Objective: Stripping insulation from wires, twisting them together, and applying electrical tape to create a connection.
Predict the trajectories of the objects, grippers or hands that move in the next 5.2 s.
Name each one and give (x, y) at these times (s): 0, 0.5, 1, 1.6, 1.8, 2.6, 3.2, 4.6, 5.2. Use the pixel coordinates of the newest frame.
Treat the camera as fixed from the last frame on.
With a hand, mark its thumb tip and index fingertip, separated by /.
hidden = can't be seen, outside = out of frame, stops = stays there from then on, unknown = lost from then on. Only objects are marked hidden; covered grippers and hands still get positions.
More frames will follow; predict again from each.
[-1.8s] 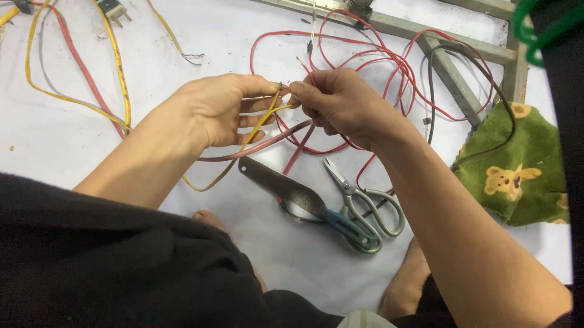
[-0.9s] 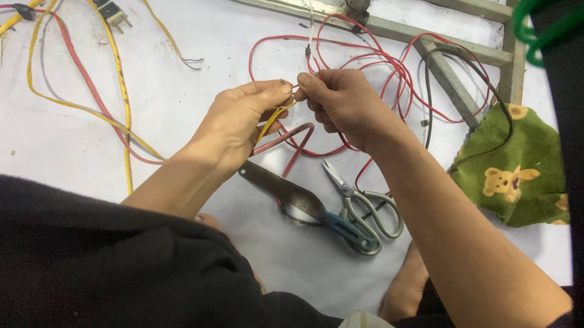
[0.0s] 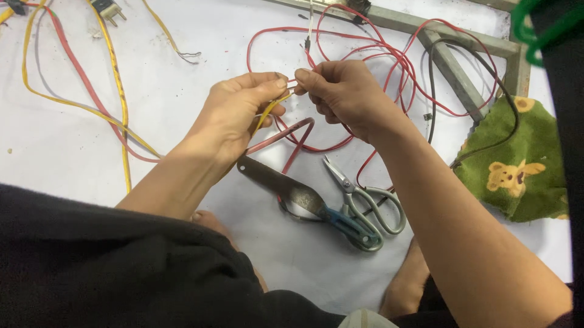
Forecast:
thin yellow wire: (264, 117) (278, 106) (225, 139) (241, 135) (251, 127) (267, 126) (245, 130) (251, 129) (251, 129)
thin red wire: (388, 53) (388, 54) (288, 59) (376, 63) (378, 64) (386, 66) (379, 65) (370, 59) (370, 59)
metal scissors: (360, 199) (360, 199) (360, 199) (360, 199) (355, 195) (382, 198) (291, 136) (270, 129) (275, 122)
knife with blue handle: (306, 199) (306, 199) (306, 199) (306, 199) (306, 199) (327, 199) (248, 174) stops
left hand: (279, 86)/(284, 81) (278, 94)/(281, 89) (250, 61)/(253, 53) (264, 68)/(270, 64) (267, 67)/(275, 63) (289, 72)/(295, 63) (256, 48)/(267, 51) (238, 60)/(240, 66) (210, 65)/(217, 68)
right hand: (299, 73)/(300, 94) (301, 83)/(304, 102) (309, 72)/(308, 92) (318, 172)/(336, 173) (365, 205)/(381, 200) (393, 227)/(398, 204) (321, 89)/(279, 158) (258, 99)/(262, 159) (271, 95)/(265, 144)

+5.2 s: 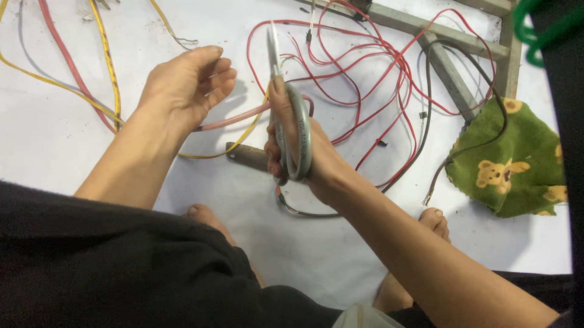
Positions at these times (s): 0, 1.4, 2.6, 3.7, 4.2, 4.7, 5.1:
thin yellow wire: (253, 125) (253, 125) (238, 99) (220, 135) (213, 130) (208, 128) (206, 129)
thin red wire: (374, 55) (374, 55) (374, 55) (376, 42) (378, 49) stops
metal scissors: (285, 109) (337, 108) (351, 153) stops
left hand: (212, 50)/(218, 54) outside/(238, 0) (240, 114)/(242, 103) (272, 96)/(275, 105) (263, 87)/(266, 91) (265, 84)/(261, 91) (262, 79)/(262, 84)
right hand: (279, 82)/(268, 133) (329, 88)/(311, 126) (309, 49)/(292, 74) (318, 68)/(311, 74) (303, 72)/(311, 72) (299, 79)/(302, 70) (293, 75)/(294, 65)

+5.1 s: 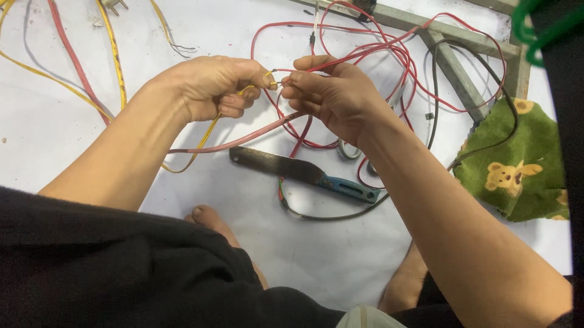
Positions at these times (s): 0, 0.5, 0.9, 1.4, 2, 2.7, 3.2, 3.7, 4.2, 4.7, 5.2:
thin yellow wire: (211, 128) (218, 126) (256, 75) (259, 70) (256, 69) (260, 69) (263, 68) (260, 69) (131, 136) (131, 136) (227, 126)
left hand: (266, 80)/(265, 85) (270, 77)/(275, 80) (289, 86)/(283, 68) (282, 61)/(278, 66) (275, 62)/(275, 66) (277, 64)/(278, 67) (282, 64)/(282, 65) (278, 67)/(285, 67) (278, 71)/(277, 71) (282, 66)/(277, 73) (279, 65)/(279, 66)
right hand: (296, 76)/(297, 66) (295, 73)/(302, 57) (301, 64)/(304, 51) (305, 53)/(303, 52) (298, 66)/(296, 68) (296, 70)/(291, 76) (297, 75)/(297, 72) (298, 77)/(296, 71) (298, 71)/(293, 72) (293, 70)/(291, 78) (293, 64)/(292, 69)

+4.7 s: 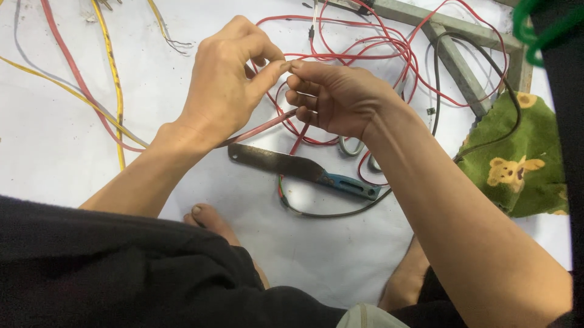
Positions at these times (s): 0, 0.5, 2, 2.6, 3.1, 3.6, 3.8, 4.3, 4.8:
thin yellow wire: (128, 133) (227, 123) (232, 105) (223, 114) (220, 117) (231, 105) stops
right hand: (294, 66)/(292, 74) (294, 60)/(292, 64) (295, 69)/(288, 70) (294, 62)/(288, 65) (294, 62)/(288, 69) (289, 65)/(291, 70) (289, 65)/(289, 70) (289, 60)/(290, 62) (293, 69)/(287, 69)

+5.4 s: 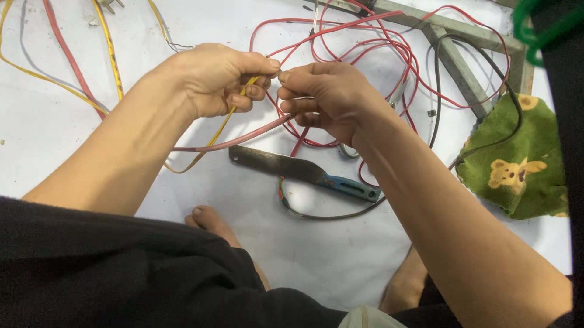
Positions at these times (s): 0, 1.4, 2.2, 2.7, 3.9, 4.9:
thin yellow wire: (231, 112) (235, 128) (252, 112) (243, 122) (262, 112) (283, 75)
left hand: (274, 66)/(274, 73) (279, 72)/(277, 71) (280, 68)/(284, 72) (277, 64)/(272, 72) (277, 70)/(277, 64) (281, 81)/(299, 70)
right hand: (286, 77)/(283, 82) (297, 66)/(292, 77) (294, 60)/(288, 74) (296, 65)/(292, 71) (300, 61)/(297, 75) (309, 59)/(303, 60)

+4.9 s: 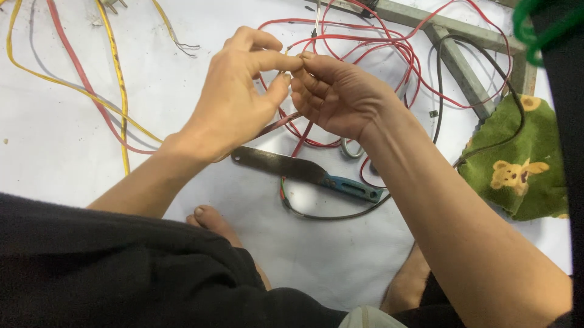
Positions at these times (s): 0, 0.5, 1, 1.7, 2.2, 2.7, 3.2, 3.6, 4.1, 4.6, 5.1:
thin yellow wire: (283, 73) (259, 108) (252, 105) (240, 129) (245, 109) (242, 100) (251, 97) (240, 99) (245, 90) (247, 92) (247, 100)
left hand: (281, 79)/(300, 68) (288, 52)/(287, 56) (282, 56)/(284, 60) (288, 55)/(285, 61) (278, 53)/(279, 58) (266, 44)/(264, 29) (268, 54)/(261, 28) (257, 40)/(258, 29) (262, 37)/(263, 30) (263, 40)/(260, 39) (265, 48)/(263, 52)
right hand: (309, 57)/(304, 58) (298, 57)/(288, 56) (297, 68)/(296, 57) (293, 69)/(291, 70) (286, 66)/(286, 74) (285, 48)/(275, 53) (283, 37)/(274, 47) (284, 44)/(274, 47) (288, 33)/(274, 39) (281, 40)/(275, 52) (284, 44)/(275, 53)

